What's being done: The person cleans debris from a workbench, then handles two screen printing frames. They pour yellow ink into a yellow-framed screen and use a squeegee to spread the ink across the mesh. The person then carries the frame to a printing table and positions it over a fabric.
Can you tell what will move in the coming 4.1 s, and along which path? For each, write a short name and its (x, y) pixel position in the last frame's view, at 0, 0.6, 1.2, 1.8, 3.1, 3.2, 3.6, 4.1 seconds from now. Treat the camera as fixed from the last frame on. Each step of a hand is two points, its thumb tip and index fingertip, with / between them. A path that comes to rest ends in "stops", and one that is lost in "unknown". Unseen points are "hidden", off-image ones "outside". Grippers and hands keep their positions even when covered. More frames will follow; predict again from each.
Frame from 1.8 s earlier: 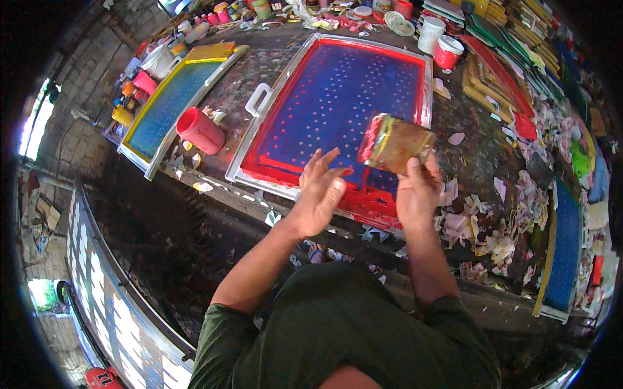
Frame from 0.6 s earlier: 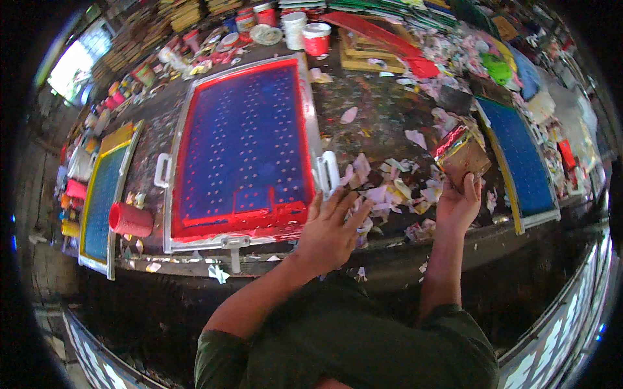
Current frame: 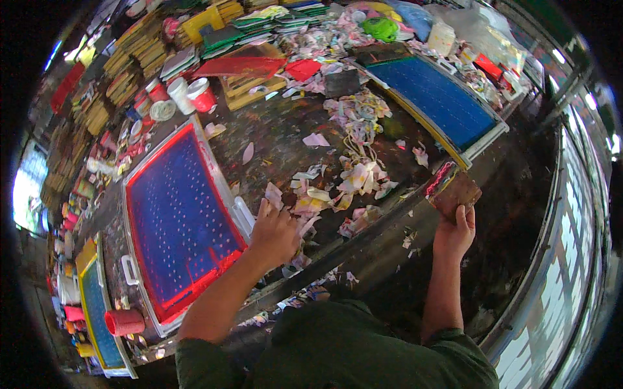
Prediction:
small wooden squeegee: (453, 191) (442, 190) (420, 152) (379, 144) (427, 156) (428, 154) (376, 133) (376, 135)
tangled bundle of stained fabric strips: (358, 117) (358, 117) (358, 117) (358, 117) (362, 113) (357, 117) (352, 124) (350, 139)
small wad of pale pink scraps: (362, 181) (362, 181) (366, 172) (343, 135) hidden hidden hidden hidden
left hand: (291, 234)/(294, 219) (297, 221)/(290, 220) (365, 185)/(367, 171) (354, 137)/(346, 138) (355, 129)/(351, 113) (341, 129)/(333, 118) (363, 131)/(351, 124) (331, 119)/(331, 126)
right hand: (462, 207)/(465, 192) (451, 206)/(455, 194) (429, 163)/(432, 150) (384, 146)/(375, 135) (430, 156)/(429, 149) (431, 154)/(430, 147) (371, 135)/(369, 131) (376, 137)/(372, 132)

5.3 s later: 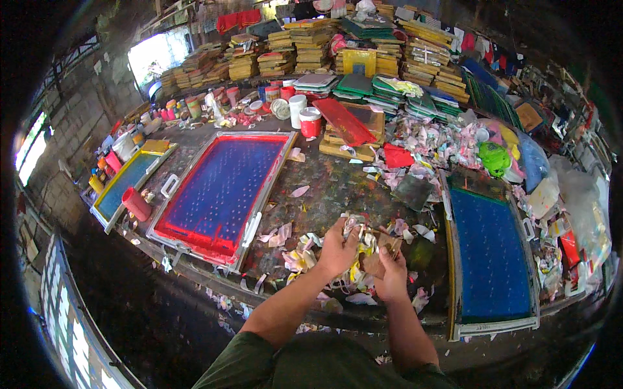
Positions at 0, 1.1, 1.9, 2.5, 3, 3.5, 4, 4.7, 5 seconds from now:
small wooden squeegee: (383, 256) (408, 268) (391, 276) (406, 275) (399, 267) (410, 258) (403, 249) (382, 243) (372, 240)
tangled bundle of stained fabric strips: (357, 248) (351, 251) (343, 256) (355, 257) (347, 265) (366, 253) (356, 258) (355, 243) (339, 246)
left hand: (355, 230)/(354, 225) (344, 226)/(341, 213) (306, 217)/(306, 225) (341, 244)/(347, 237) (381, 254)/(375, 236) (369, 233)/(364, 222) (346, 273)/(348, 249) (210, 230)/(211, 217) (171, 249)/(168, 249)
right hand: (381, 247)/(379, 238) (418, 266)/(421, 257) (402, 263)/(400, 261) (423, 266)/(420, 259) (408, 260)/(411, 248) (433, 251)/(434, 235) (418, 239)/(429, 224) (368, 252)/(366, 233) (341, 262)/(348, 245)

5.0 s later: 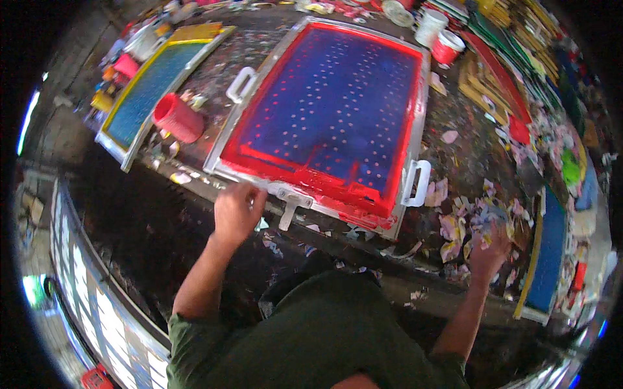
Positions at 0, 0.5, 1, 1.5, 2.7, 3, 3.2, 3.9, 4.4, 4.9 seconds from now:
red-edged screen printing frame: (329, 115) (329, 115) (354, 108) (369, 115) (358, 122) (360, 122) (360, 123) (346, 114) (340, 116) (340, 116)
tangled bundle of stained fabric strips: (489, 222) (491, 225) (474, 216) (406, 242) hidden hidden hidden (525, 245) stops
left hand: (262, 195)/(254, 194) (283, 209)/(279, 205) (314, 202)/(307, 196) (360, 224)/(354, 221) (349, 237)/(344, 234) (346, 238)/(341, 234) (339, 235)/(333, 230) (293, 214)/(289, 207) (290, 218)/(284, 213) (265, 248)/(262, 241)
right hand: (480, 234)/(494, 222) (492, 244)/(507, 236) (472, 218)/(481, 208) (371, 188)/(378, 171) (355, 203)/(364, 185) (359, 193)/(369, 175) (365, 203)/(373, 186) (521, 223)/(524, 217) (497, 352)/(519, 350) (478, 272)/(501, 282)

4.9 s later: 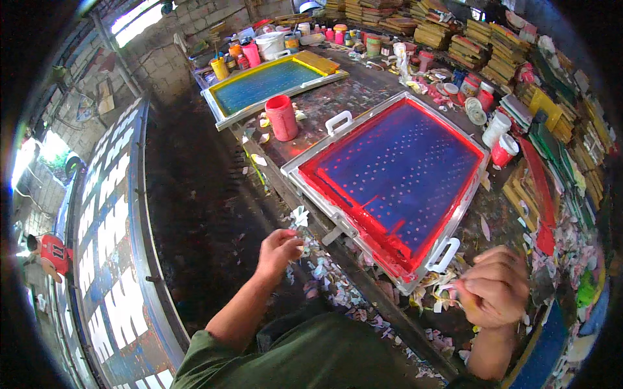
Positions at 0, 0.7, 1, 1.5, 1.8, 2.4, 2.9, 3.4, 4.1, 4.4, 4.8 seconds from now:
left hand: (295, 239)/(295, 235) (210, 220)/(214, 216) (180, 215)/(183, 209) (158, 232)/(159, 230) (150, 230)/(153, 231) (162, 215)/(165, 217) (184, 186)/(190, 184) (224, 170)/(227, 170) (259, 143)/(258, 146) (272, 144)/(272, 143) (293, 151)/(297, 142)
right hand: (453, 282)/(470, 287) (289, 238)/(288, 237) (218, 217)/(215, 216) (202, 207)/(197, 207) (231, 191)/(227, 188) (305, 183)/(306, 180) (425, 216)/(432, 218) (452, 252)/(458, 255) (427, 252)/(430, 257) (411, 260)/(413, 265) (395, 289)/(397, 292)

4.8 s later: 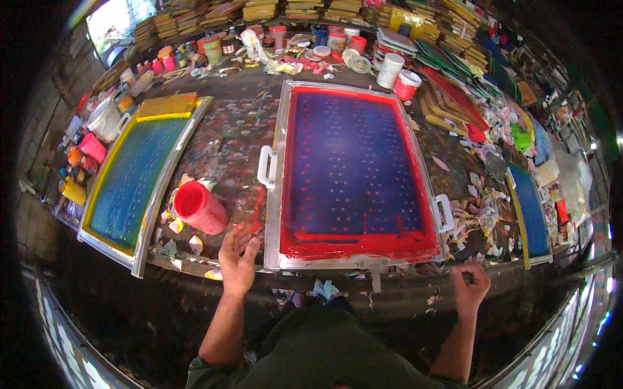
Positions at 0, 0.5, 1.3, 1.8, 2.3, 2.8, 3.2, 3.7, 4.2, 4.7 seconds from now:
red-edged screen printing frame: (350, 170) (350, 170) (345, 171) (332, 161) (330, 168) (336, 164) stops
red plastic ink jar: (201, 207) (201, 207) (201, 207) (201, 207) (201, 207) (198, 207) (187, 202) (294, 145) (470, 165) (469, 173)
left hand: (254, 239)/(243, 225) (252, 231)/(240, 218) (259, 206)/(258, 212) (247, 188)/(242, 194) (253, 222)/(243, 219) (224, 212)/(183, 210) (200, 203)/(170, 197) (305, 165)/(270, 132) (471, 182)/(465, 156) (461, 189)/(447, 156)
right hand: (454, 271)/(459, 272) (456, 257)/(460, 246) (442, 257)/(442, 242) (426, 253)/(426, 236) (430, 247)/(428, 237) (454, 249)/(453, 239) (452, 277)/(453, 269) (456, 278)/(458, 270) (489, 291)/(489, 286) (490, 284)/(489, 279)

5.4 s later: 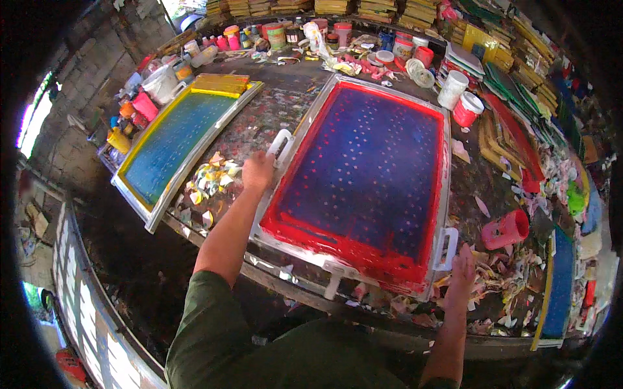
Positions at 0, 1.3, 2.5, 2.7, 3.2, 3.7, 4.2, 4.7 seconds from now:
red-edged screen printing frame: (362, 180) (339, 137) stops
left hand: (271, 156)/(262, 154) (258, 115)/(257, 118) (318, 152)/(318, 151) (355, 193)/(354, 193) (453, 217)/(497, 251) (453, 275)/(458, 283) (229, 257)/(243, 273) (118, 268)/(125, 278)
right hand: (457, 259)/(466, 245) (408, 204)/(416, 192) (454, 333)/(469, 323) (464, 338)/(477, 328) (486, 370)/(494, 364) (499, 347)/(504, 339) (485, 296)/(489, 282) (235, 271)/(223, 264)

